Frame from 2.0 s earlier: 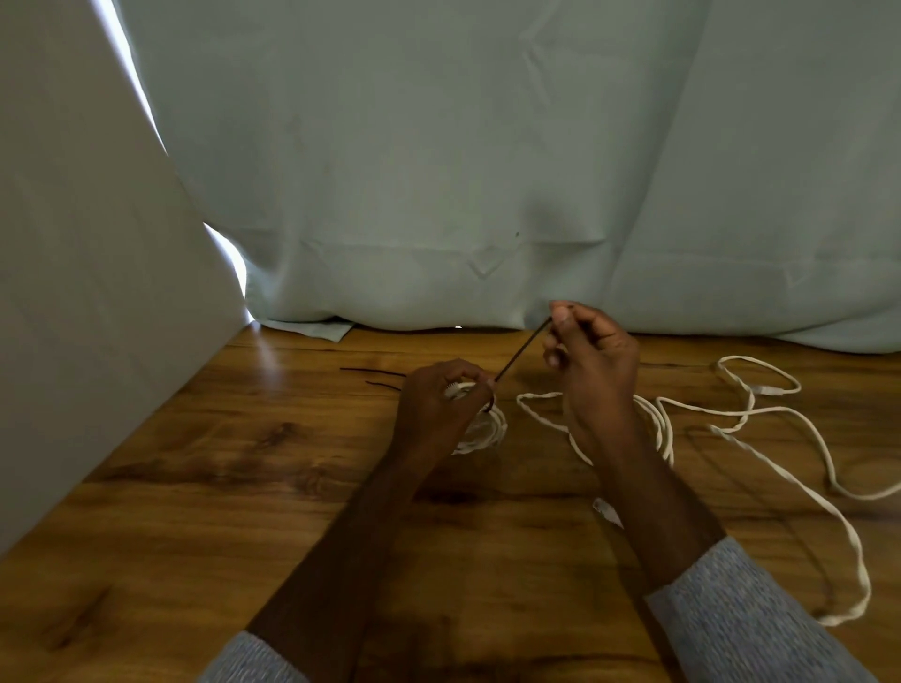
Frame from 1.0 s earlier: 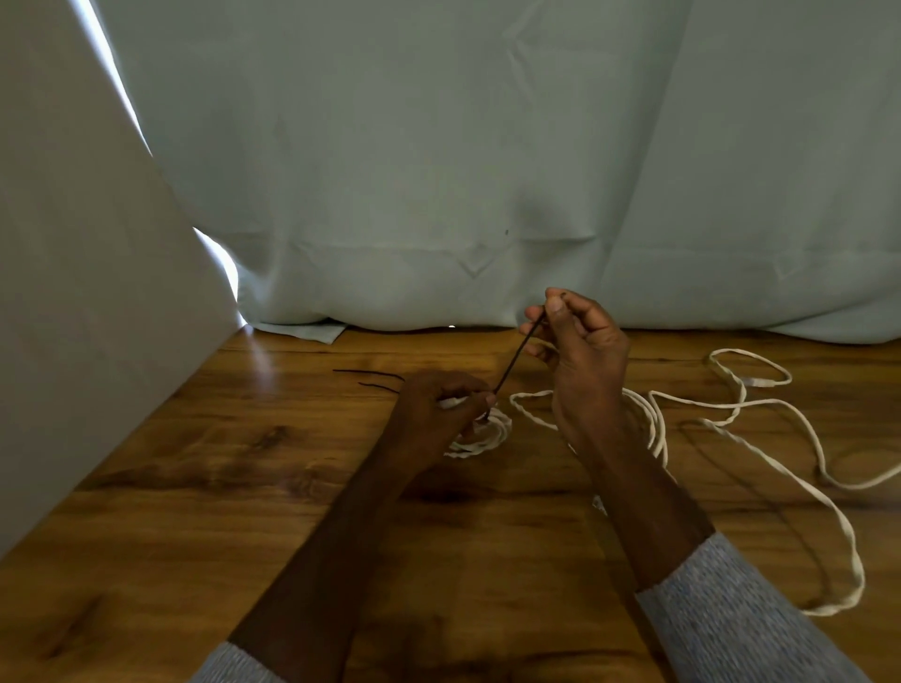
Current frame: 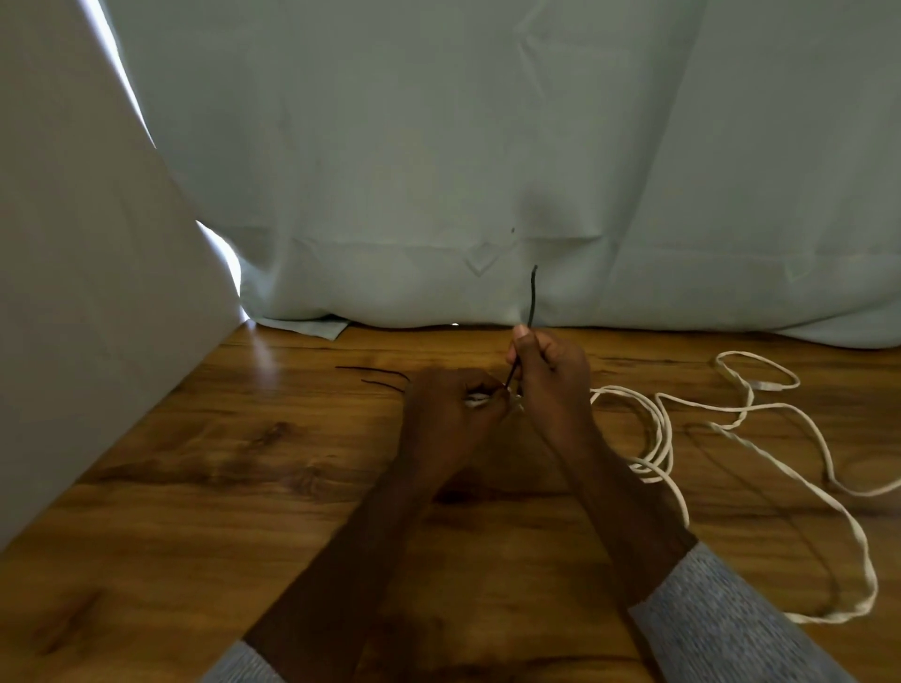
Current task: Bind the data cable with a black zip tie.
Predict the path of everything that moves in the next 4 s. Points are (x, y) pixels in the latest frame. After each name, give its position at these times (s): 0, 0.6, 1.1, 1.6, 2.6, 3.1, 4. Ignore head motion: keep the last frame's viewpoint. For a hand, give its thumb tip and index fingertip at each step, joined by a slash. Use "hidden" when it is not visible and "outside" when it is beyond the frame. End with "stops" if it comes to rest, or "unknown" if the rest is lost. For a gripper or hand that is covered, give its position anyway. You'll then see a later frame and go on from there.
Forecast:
coiled white data cable: (481, 403) (471, 424) (303, 452) (304, 470) (275, 478) (261, 476) (253, 467)
black zip tie: (527, 332) (510, 329) (352, 359) (357, 373) (316, 398) (277, 399) (247, 414)
left hand: (508, 390)/(514, 393) (489, 412)/(487, 382) (320, 419)/(326, 411) (327, 415)/(338, 422) (283, 422)/(296, 428) (280, 419)/(280, 419) (232, 378)/(242, 379)
right hand: (521, 325)/(509, 361) (501, 324)/(485, 351) (338, 396)/(337, 406) (341, 360)/(358, 406) (313, 377)/(315, 416) (293, 428)/(291, 441) (302, 420)/(297, 429)

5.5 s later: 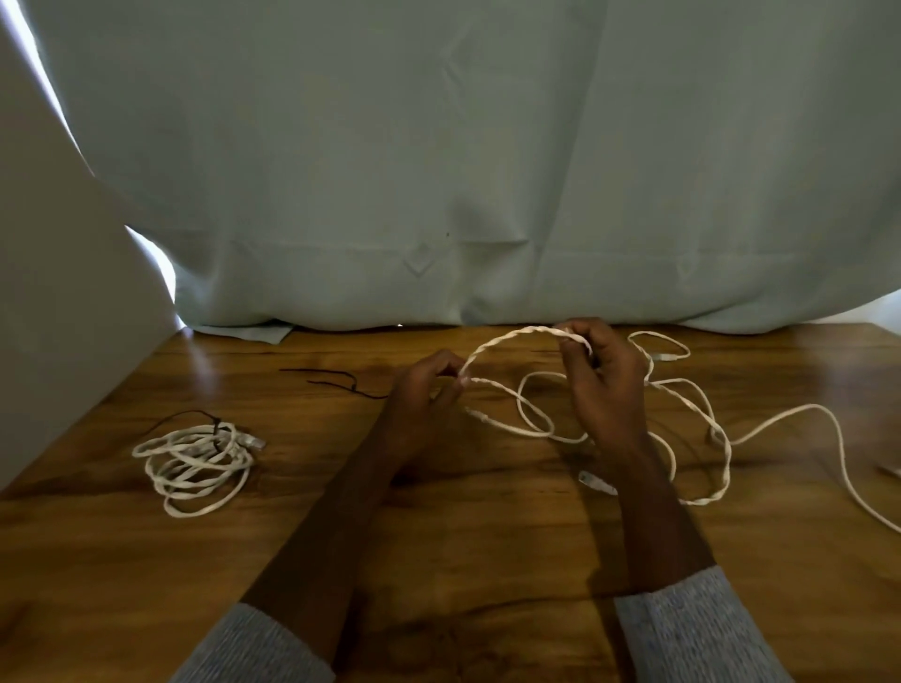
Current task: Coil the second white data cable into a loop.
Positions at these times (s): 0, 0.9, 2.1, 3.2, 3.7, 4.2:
twisted white data cable: (542, 332) (557, 371) (530, 419) (505, 425) (497, 377) (494, 389)
left hand: (466, 375)/(469, 378) (451, 362)/(456, 346) (479, 347)/(506, 389) (462, 398)/(457, 418) (444, 373)/(442, 405) (431, 365)/(433, 378)
right hand: (568, 337)/(557, 328) (482, 451)/(479, 420) (489, 344)/(490, 369) (472, 421)/(463, 409) (512, 330)/(502, 349) (506, 397)/(503, 383)

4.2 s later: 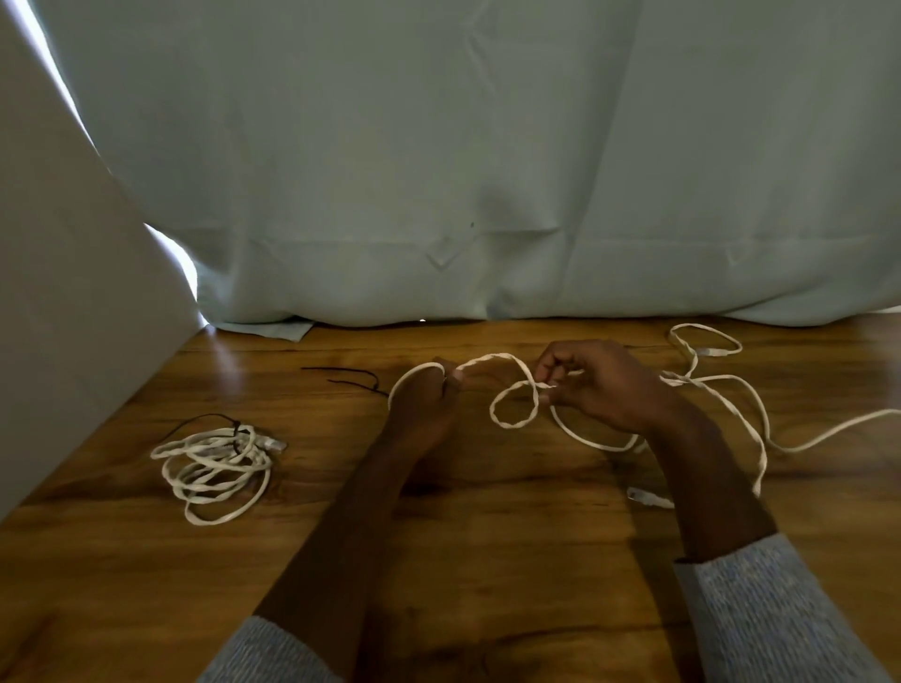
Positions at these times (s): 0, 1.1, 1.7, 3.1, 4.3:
twisted white data cable: (525, 391) (538, 354) (549, 328) (544, 333) (497, 426)
left hand: (457, 365)/(459, 378) (494, 368)/(489, 407) (448, 360)/(434, 397) (516, 386)/(534, 405) (469, 339)/(462, 313)
right hand: (539, 401)/(535, 386) (507, 368)/(539, 317) (611, 320)/(614, 345) (531, 366)/(508, 335) (469, 444)/(452, 423)

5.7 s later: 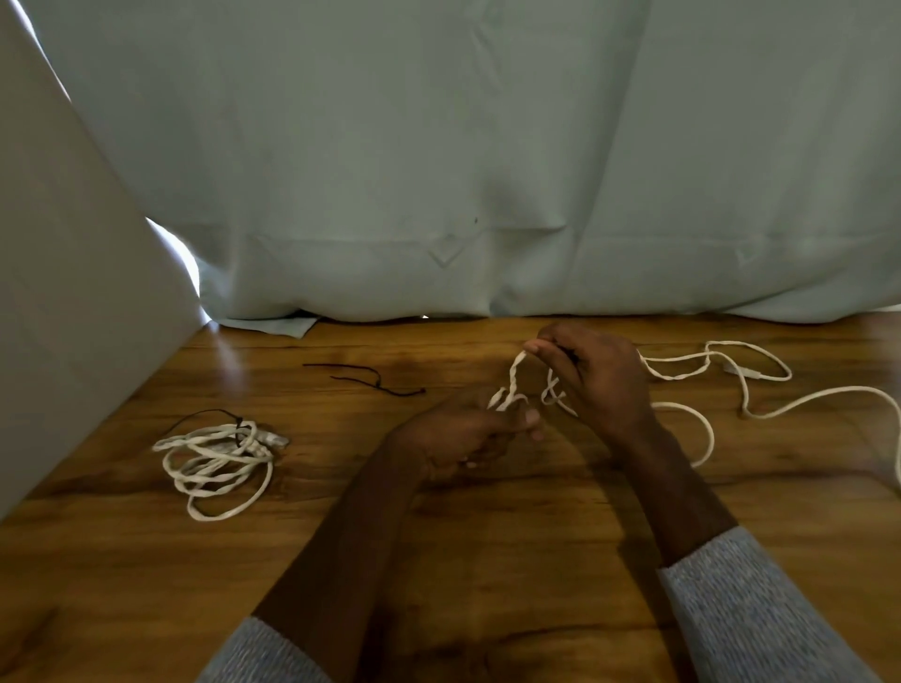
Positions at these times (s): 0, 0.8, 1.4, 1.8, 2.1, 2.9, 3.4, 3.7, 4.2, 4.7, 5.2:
twisted white data cable: (528, 369) (489, 332) (540, 331) (590, 353) (565, 397) (575, 343) (519, 366) (513, 364) (484, 380) (499, 382) (495, 381)
left hand: (534, 411)/(536, 436) (398, 291)/(426, 263) (465, 346)/(474, 403) (492, 373)/(493, 416) (492, 379)/(487, 416) (494, 390)/(493, 427) (496, 336)/(562, 391) (485, 340)/(528, 392) (485, 336)/(494, 414) (489, 352)/(495, 392) (486, 341)/(509, 388)
right hand: (532, 339)/(535, 347) (523, 365)/(532, 377) (514, 379)/(547, 293) (660, 280)/(660, 279) (714, 253)/(684, 315) (521, 338)/(510, 311) (559, 344)/(540, 365) (548, 336)/(538, 368) (489, 348)/(482, 393) (516, 361)/(519, 366) (518, 342)/(514, 352)

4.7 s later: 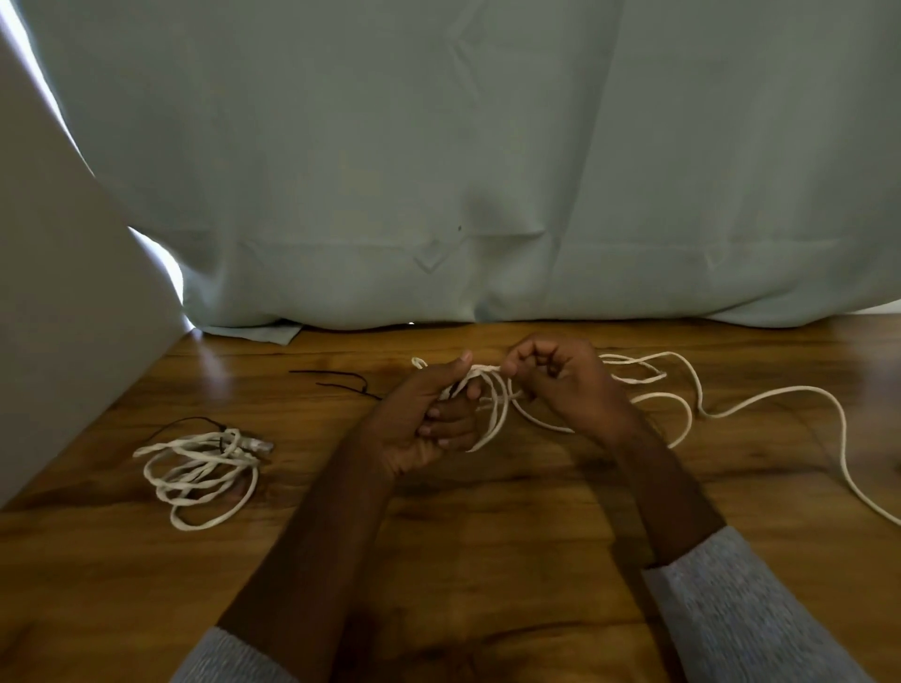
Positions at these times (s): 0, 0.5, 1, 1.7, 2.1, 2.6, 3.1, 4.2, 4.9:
twisted white data cable: (483, 386) (479, 385) (463, 343) (421, 337) (481, 415) (519, 413) (486, 360) (508, 358) (479, 380)
left hand: (473, 357)/(479, 396) (470, 345)/(492, 391) (430, 302)/(476, 292) (442, 332)/(432, 303) (472, 362)/(459, 398) (495, 389)/(484, 423) (468, 357)/(484, 380) (482, 357)/(490, 389) (466, 348)/(504, 398)
right hand: (500, 364)/(503, 370) (501, 346)/(497, 356) (474, 374)/(472, 377) (459, 429)/(447, 417) (485, 416)/(492, 418) (538, 345)/(527, 370) (544, 320)/(557, 365) (531, 377)/(528, 347) (569, 313)/(547, 305)

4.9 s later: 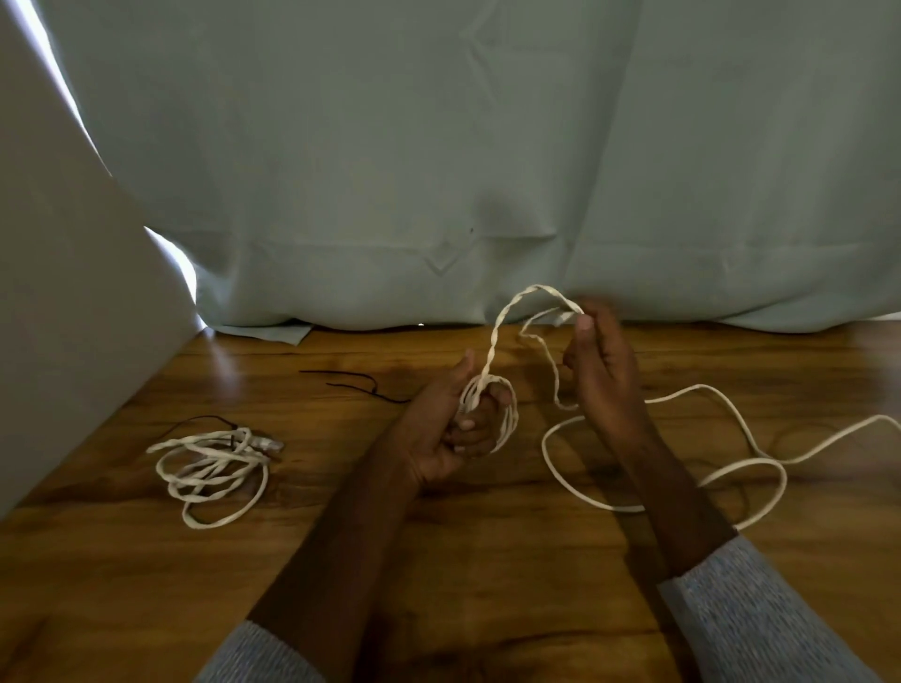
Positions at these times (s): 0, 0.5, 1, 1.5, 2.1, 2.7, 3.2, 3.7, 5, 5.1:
twisted white data cable: (490, 383) (500, 400) (503, 366) (462, 354) (464, 356) (490, 359) (552, 362) (549, 381) (535, 387) (537, 393)
left hand: (477, 351)/(516, 402) (489, 352)/(549, 432) (503, 348)/(555, 359) (446, 324)/(484, 315) (467, 320)/(472, 309) (524, 359)/(517, 366) (545, 363)/(536, 406) (551, 388)/(540, 417) (515, 337)/(559, 412) (527, 339)/(559, 406)
right hand: (582, 317)/(560, 309) (580, 317)/(566, 320) (568, 334)/(564, 337) (524, 359)/(520, 362) (500, 403)/(497, 407) (523, 444)/(513, 438) (583, 345)/(552, 355) (569, 340)/(558, 357) (553, 348)/(534, 345) (546, 353)/(533, 354)

